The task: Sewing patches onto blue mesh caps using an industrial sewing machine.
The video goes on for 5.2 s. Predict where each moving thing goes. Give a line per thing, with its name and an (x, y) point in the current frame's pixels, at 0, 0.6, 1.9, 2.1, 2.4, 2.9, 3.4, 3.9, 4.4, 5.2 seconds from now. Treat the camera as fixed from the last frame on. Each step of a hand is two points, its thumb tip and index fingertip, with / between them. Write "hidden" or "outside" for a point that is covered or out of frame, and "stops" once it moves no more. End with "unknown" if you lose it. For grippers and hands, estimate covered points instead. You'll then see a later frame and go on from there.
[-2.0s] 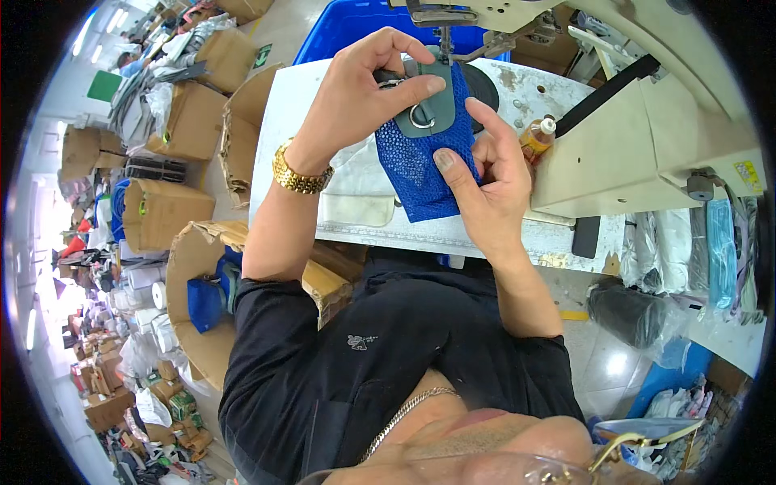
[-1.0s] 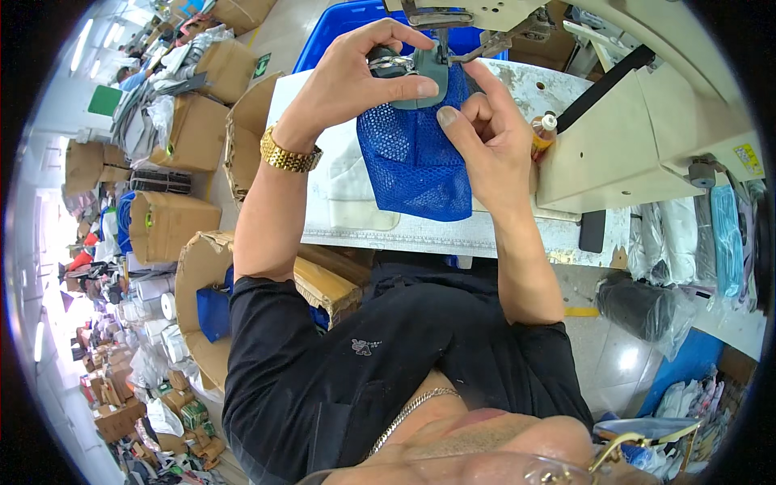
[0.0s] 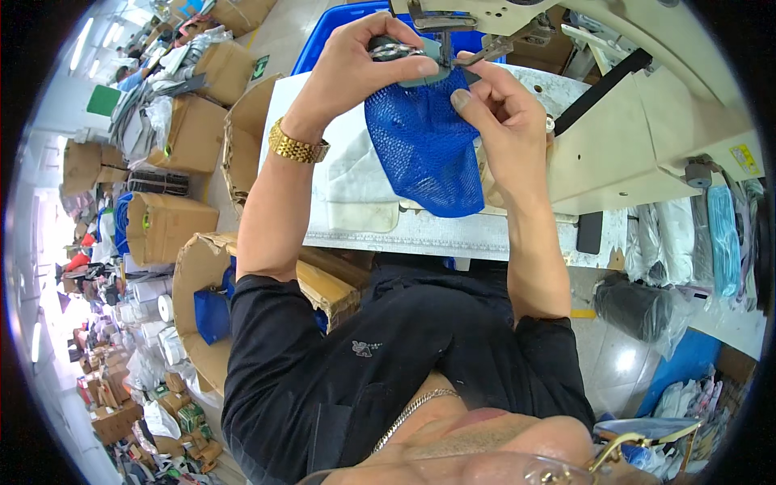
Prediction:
blue mesh cap with gray-green trim: (424, 129) (444, 120) (454, 105) (454, 102) (456, 95) (453, 89) (443, 77) (451, 88) (458, 84) (463, 77)
left hand: (430, 70)/(418, 49) (428, 79)/(404, 56) (432, 71)/(421, 59) (429, 66)/(417, 56) (429, 61)/(415, 55) (426, 58)/(406, 60) (420, 68)/(401, 77) (416, 71)/(400, 80) (415, 112)/(434, 100) (427, 110)/(437, 93)
right hand: (454, 99)/(459, 64) (506, 72)/(493, 73) (482, 75)/(470, 66) (483, 67)/(466, 53) (478, 52)/(466, 39) (493, 37)/(485, 33) (511, 131)/(496, 128) (483, 129)/(448, 110) (490, 127)/(456, 108) (507, 113)/(475, 93)

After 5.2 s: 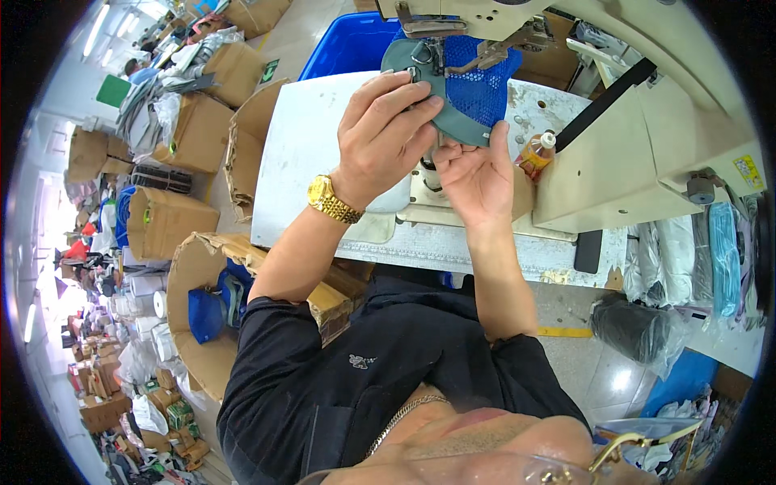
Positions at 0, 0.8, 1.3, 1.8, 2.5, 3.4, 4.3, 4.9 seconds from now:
blue mesh cap with gray-green trim: (463, 87) (474, 86) (489, 90) (502, 107) (500, 141) (498, 143) (493, 132) (495, 127)
left hand: (425, 120)/(436, 102) (426, 112)/(437, 98) (424, 99)/(434, 86) (424, 102)/(431, 84) (426, 105)/(430, 83) (428, 112)/(435, 97) (420, 103)/(437, 90) (420, 99)/(441, 85)
right hand: (508, 126)/(476, 105) (505, 127)/(470, 103) (522, 127)/(499, 110) (510, 161)/(484, 134) (438, 213)/(435, 192) (538, 212)/(544, 184) (527, 197)/(550, 162) (532, 179)/(551, 146)

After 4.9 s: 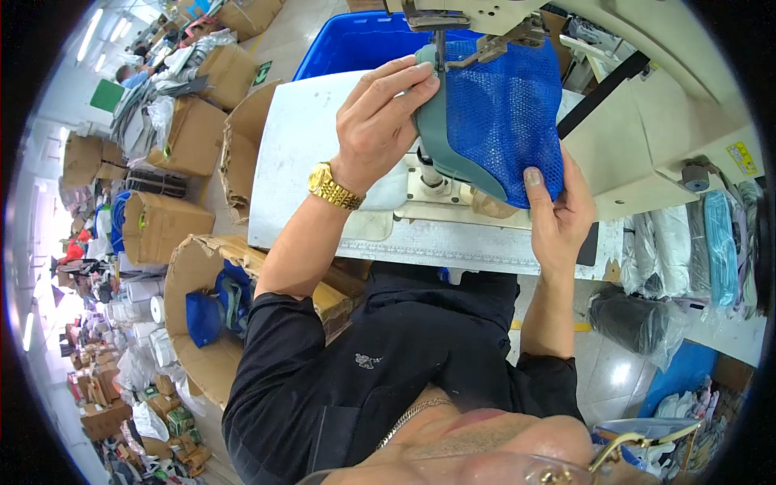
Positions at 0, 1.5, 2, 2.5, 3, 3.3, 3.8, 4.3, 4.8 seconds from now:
blue mesh cap with gray-green trim: (491, 121) (490, 122) (484, 124) (472, 131) (443, 147) (427, 148) (415, 144) (415, 134) (417, 131)
left hand: (416, 94)/(438, 80) (425, 105)/(437, 95) (423, 108)/(434, 87) (430, 97)/(424, 78) (420, 77)/(413, 72) (424, 74)/(416, 65) (424, 111)/(416, 57) (426, 93)/(417, 43) (422, 79)/(425, 36)
right hand: (529, 171)/(546, 139) (520, 138)/(527, 101) (487, 118)/(487, 99) (479, 116)/(475, 84) (469, 136)/(475, 96) (461, 146)/(473, 97) (441, 130)/(464, 77) (444, 110)/(463, 66) (439, 98)/(454, 61)

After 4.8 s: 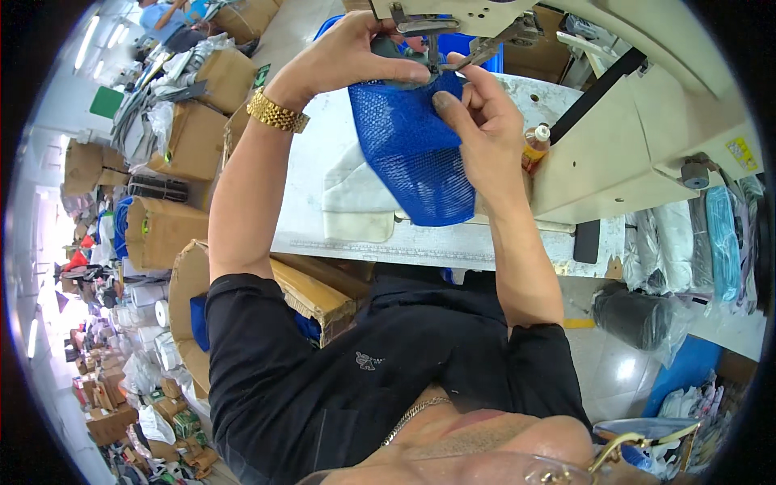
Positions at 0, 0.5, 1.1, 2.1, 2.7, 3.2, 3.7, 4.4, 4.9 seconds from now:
blue mesh cap with gray-green trim: (415, 133) (417, 120) (431, 119) (439, 116) (444, 110) (456, 105) (443, 82) (438, 75) (439, 68)
left hand: (418, 82)/(420, 39) (415, 75)/(410, 62) (416, 83)/(410, 71) (426, 75)/(408, 64) (424, 70)/(408, 61) (428, 42)/(424, 44) (418, 48)/(407, 56) (426, 35)/(415, 51) (415, 32)/(404, 49)
right hand: (435, 100)/(449, 62) (420, 132)/(417, 122) (453, 120)/(458, 83) (473, 105)/(459, 77) (477, 97)/(472, 79) unknown

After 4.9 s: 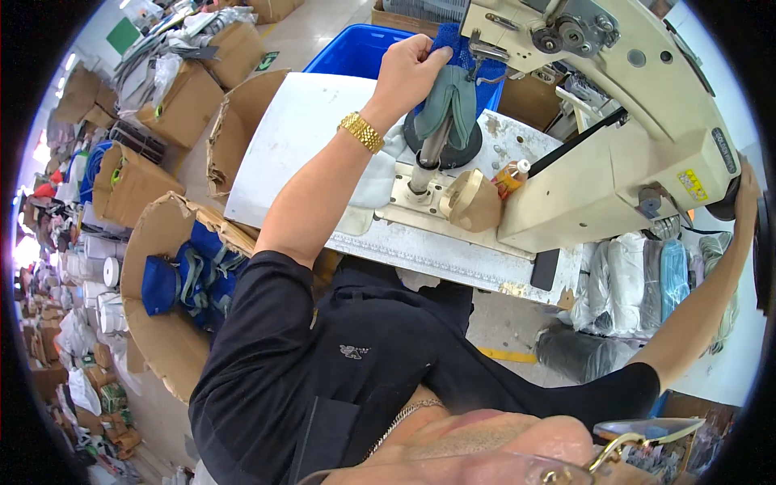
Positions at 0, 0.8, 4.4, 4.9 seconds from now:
blue mesh cap with gray-green trim: (453, 87) (416, 44) (459, 177) (459, 177)
left hand: (444, 53)/(429, 65) (406, 26)/(392, 34) (440, 77)/(439, 66) (463, 88)/(435, 78)

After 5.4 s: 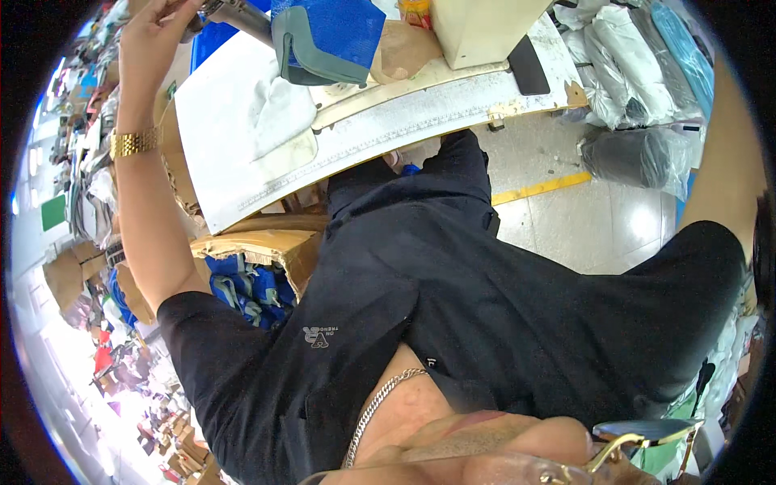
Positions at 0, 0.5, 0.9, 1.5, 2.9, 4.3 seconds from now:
small metal bobbin: (194, 22) (378, 136) (386, 149) (379, 167) (428, 149) (526, 59)
left hand: outside (375, 148)/(375, 139) (378, 175)/(379, 166) (378, 179)/(375, 160) (182, 191)/(184, 190) unknown
right hand: (656, 28)/(646, 11) (403, 139)/(385, 129) (390, 149)/(382, 145) (388, 174)/(382, 158) (432, 155)/(433, 141) (528, 58)/(525, 57)

